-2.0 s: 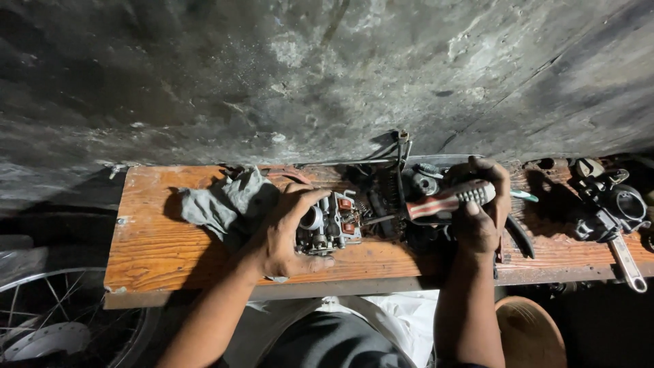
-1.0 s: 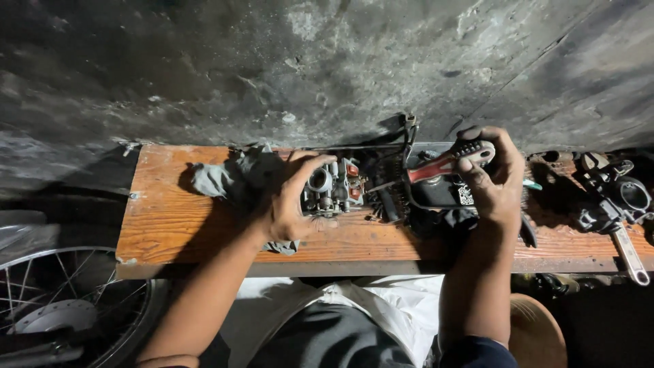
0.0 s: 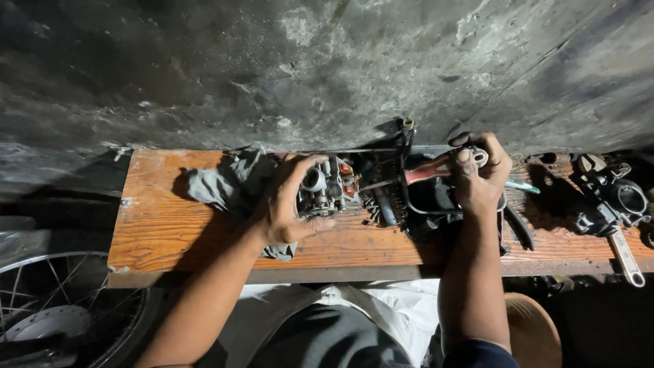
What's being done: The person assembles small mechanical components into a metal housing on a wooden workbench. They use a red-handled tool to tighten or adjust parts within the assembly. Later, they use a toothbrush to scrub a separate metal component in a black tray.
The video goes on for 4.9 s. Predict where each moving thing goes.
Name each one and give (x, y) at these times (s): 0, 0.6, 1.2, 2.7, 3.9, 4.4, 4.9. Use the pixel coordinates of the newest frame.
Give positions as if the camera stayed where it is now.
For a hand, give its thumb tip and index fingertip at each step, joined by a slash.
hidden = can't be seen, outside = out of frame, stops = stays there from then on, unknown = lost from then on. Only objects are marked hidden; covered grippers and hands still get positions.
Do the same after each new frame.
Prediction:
right hand: (466, 149)/(463, 145) (467, 154)/(461, 143) (466, 151)/(468, 133) (454, 157)/(462, 130) (447, 160)/(464, 142) (451, 168)/(465, 143) (459, 169)/(470, 138)

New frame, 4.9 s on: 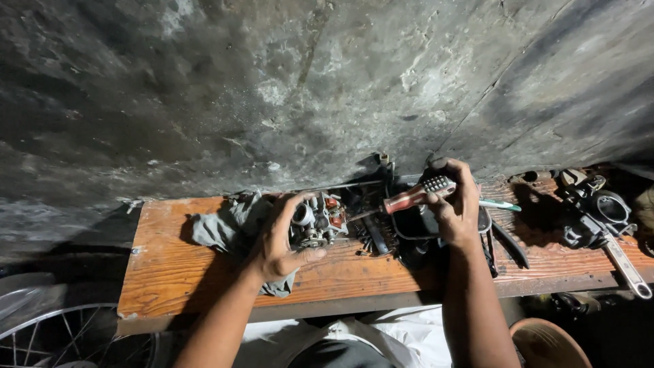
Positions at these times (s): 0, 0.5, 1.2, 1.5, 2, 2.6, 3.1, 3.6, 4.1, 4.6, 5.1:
metal carburetor body with copper floats: (317, 222) (318, 220) (317, 221) (318, 222) (317, 222) (317, 221) (317, 223) (313, 225) (311, 233) (317, 235) (316, 240)
red stars-and-stripes screwdriver: (406, 200) (405, 201) (404, 199) (404, 199) (404, 199) (403, 197) (403, 199) (407, 204) (396, 198) (389, 198) (384, 201)
left hand: (327, 255)/(316, 198) (329, 255)/(318, 199) (325, 252)/(316, 199) (325, 253)/(316, 199) (326, 253)/(316, 198) (324, 252)/(315, 196) (325, 254)/(316, 199) (321, 260)/(310, 202) (314, 268)/(305, 210) (322, 274)/(298, 220) (329, 281)/(295, 222)
right hand: (431, 195)/(439, 166) (424, 194)/(433, 166) (424, 187)/(438, 170) (424, 186)/(436, 171) (425, 189)/(429, 164) (426, 196)/(431, 171) (425, 196)/(431, 171) (415, 198)/(439, 180) (403, 208)/(427, 187) (396, 204)/(413, 190) (387, 210)/(410, 198)

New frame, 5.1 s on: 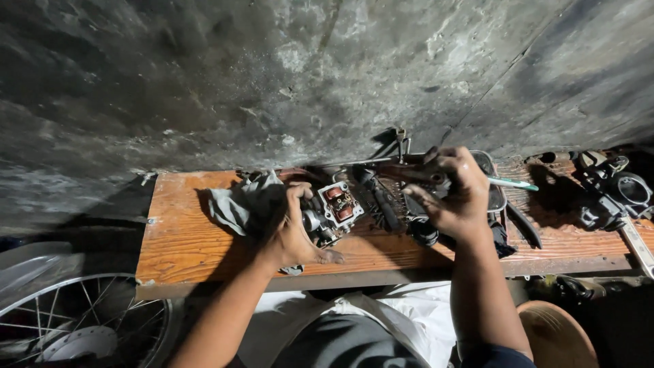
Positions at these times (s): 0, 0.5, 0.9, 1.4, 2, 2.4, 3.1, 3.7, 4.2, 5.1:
metal carburetor body with copper floats: (331, 214) (325, 224) (326, 229) (326, 234) (324, 233) (325, 234) (330, 229) stops
red stars-and-stripes screwdriver: (403, 174) (380, 179) (358, 193) (353, 198) hidden hidden hidden hidden (369, 211) (369, 211)
left hand: (343, 254)/(310, 196) (346, 270)/(326, 190) (349, 276)/(309, 200) (344, 273)/(311, 204) (329, 268)/(313, 199) (322, 257)/(313, 194) (322, 254)/(305, 192) (333, 263)/(309, 200) (323, 257)/(298, 197) (464, 189)/(465, 181)
right hand: (405, 183)/(430, 171) (379, 194)/(389, 187) (362, 227)/(368, 208) (358, 240)/(356, 216) (350, 279)/(346, 201) (341, 271)/(343, 202) (353, 264)/(351, 201) (353, 257)/(353, 203) (349, 259)/(356, 210) (500, 202)/(515, 179)

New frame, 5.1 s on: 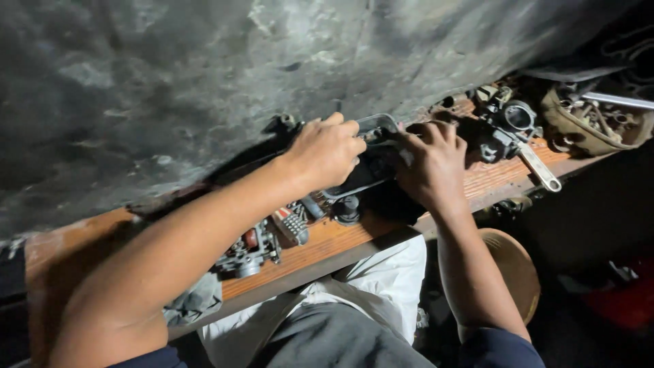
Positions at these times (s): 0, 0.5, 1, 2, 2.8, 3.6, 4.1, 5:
green and white toothbrush: hidden hidden (418, 179) (375, 161) (369, 160) (365, 167) (368, 170) (374, 166)
small silver carburetor float bowl: (374, 135) (365, 145) (369, 149) (342, 140) (337, 145) stops
left hand: (358, 160)/(356, 152) (353, 141)/(352, 141) (363, 150)/(356, 146) (323, 141)/(325, 150) (317, 141)/(321, 152) (322, 140)/(321, 149) (321, 140)/(322, 149) (316, 143)/(321, 152)
right hand: (394, 163)/(399, 136) (413, 189)/(405, 173) (408, 196)/(395, 177) (394, 170)/(398, 156) (376, 166)/(383, 155) (377, 172)/(385, 163) (378, 168)/(384, 161) (383, 165)/(391, 158)

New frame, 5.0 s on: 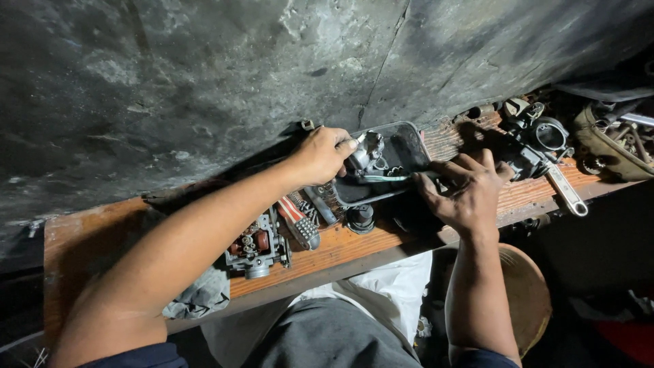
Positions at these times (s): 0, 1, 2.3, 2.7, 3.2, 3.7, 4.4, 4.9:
green and white toothbrush: (409, 178) (423, 179) (409, 170) (431, 168) (411, 180) (414, 173) (422, 170) (410, 173)
left hand: (352, 147)/(354, 156) (357, 148)/(357, 155) (352, 152)/(354, 162) (355, 148)/(352, 161) (356, 152)/(356, 160) (360, 174)/(361, 149) (357, 178)/(363, 151) (354, 178)/(364, 150)
right hand: (419, 178)/(428, 172) (433, 183)/(446, 178) (421, 171)/(433, 166) (439, 171)/(455, 157) (422, 186)/(432, 171) (431, 188)/(443, 166) (431, 172)/(443, 165) (422, 176)/(434, 169)

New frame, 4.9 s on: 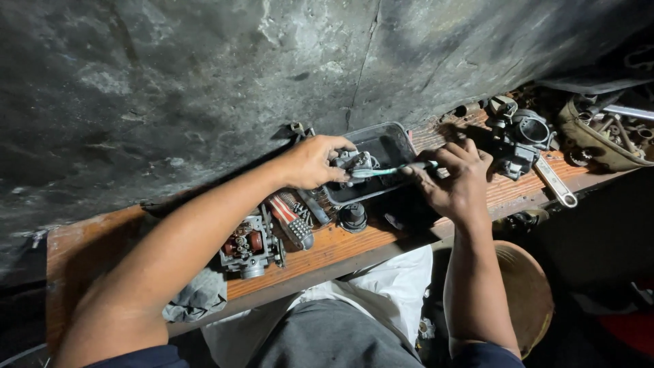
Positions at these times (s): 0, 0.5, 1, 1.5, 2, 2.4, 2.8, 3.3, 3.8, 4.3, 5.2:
green and white toothbrush: (396, 170) (401, 170) (405, 173) (405, 180) (406, 165) (421, 178) (401, 178) (408, 178) (407, 172) (383, 183) (416, 170)
right hand: (408, 173)/(419, 165) (413, 174)/(420, 166) (420, 174)/(430, 170) (415, 182)/(428, 175) (421, 171)/(432, 167) (440, 183)/(448, 174) (415, 176)/(425, 171) (429, 176)/(437, 166) (422, 170)/(430, 163) (394, 182)/(405, 172) (429, 175)/(443, 164)

